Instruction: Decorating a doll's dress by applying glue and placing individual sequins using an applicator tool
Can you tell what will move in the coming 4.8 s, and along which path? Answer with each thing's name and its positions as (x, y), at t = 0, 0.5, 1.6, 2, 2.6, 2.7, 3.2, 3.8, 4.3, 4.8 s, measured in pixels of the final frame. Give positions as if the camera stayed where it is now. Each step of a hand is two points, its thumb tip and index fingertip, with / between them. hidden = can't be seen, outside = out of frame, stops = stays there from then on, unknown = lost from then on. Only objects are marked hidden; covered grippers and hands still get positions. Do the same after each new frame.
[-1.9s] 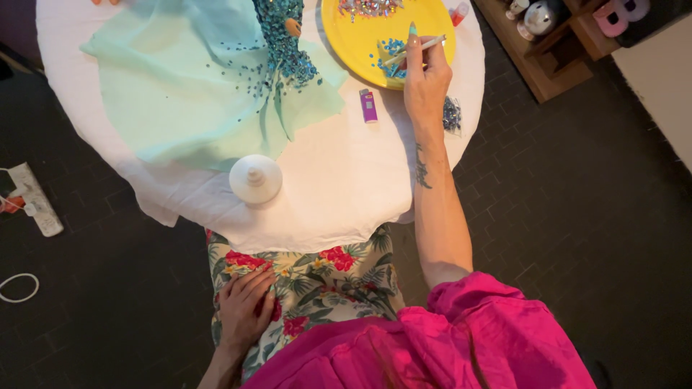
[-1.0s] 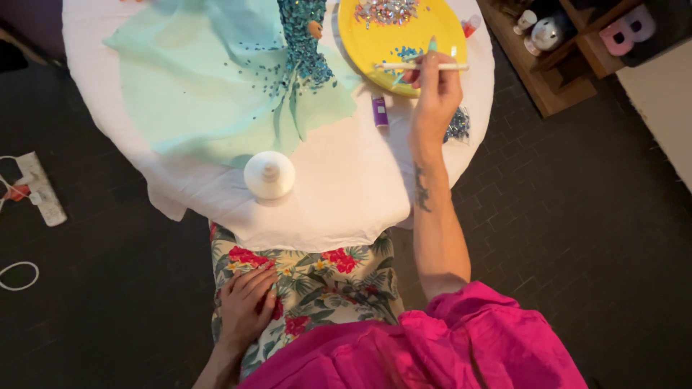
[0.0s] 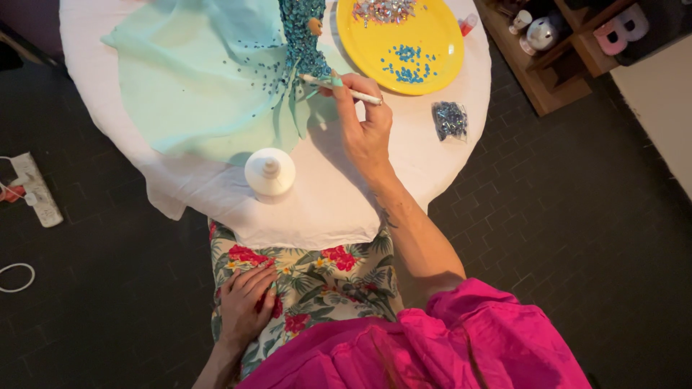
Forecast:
white sequin applicator pen: (342, 90) (340, 89) (338, 96) (334, 97) (411, 115) (467, 90) (449, 60) (448, 60) (449, 65) (451, 67)
right hand: (340, 88)/(335, 84) (339, 90)/(334, 84) (333, 96)/(325, 92) (329, 97)/(323, 91) (407, 100)/(394, 97) (460, 80)/(449, 72) (450, 53)/(446, 56) stops

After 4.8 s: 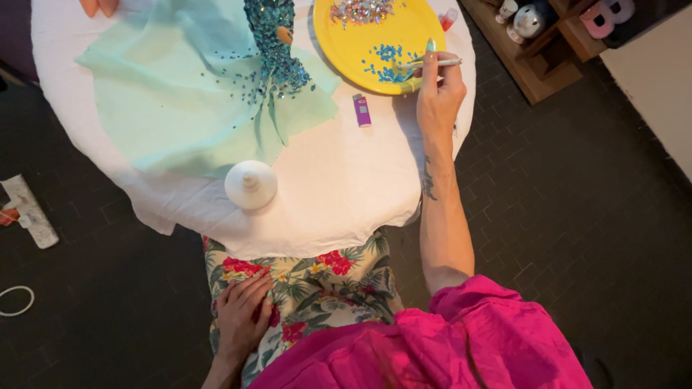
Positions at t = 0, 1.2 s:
white sequin applicator pen: (431, 64) (309, 125)
right hand: (430, 55)/(424, 55) (303, 129)/(303, 117)

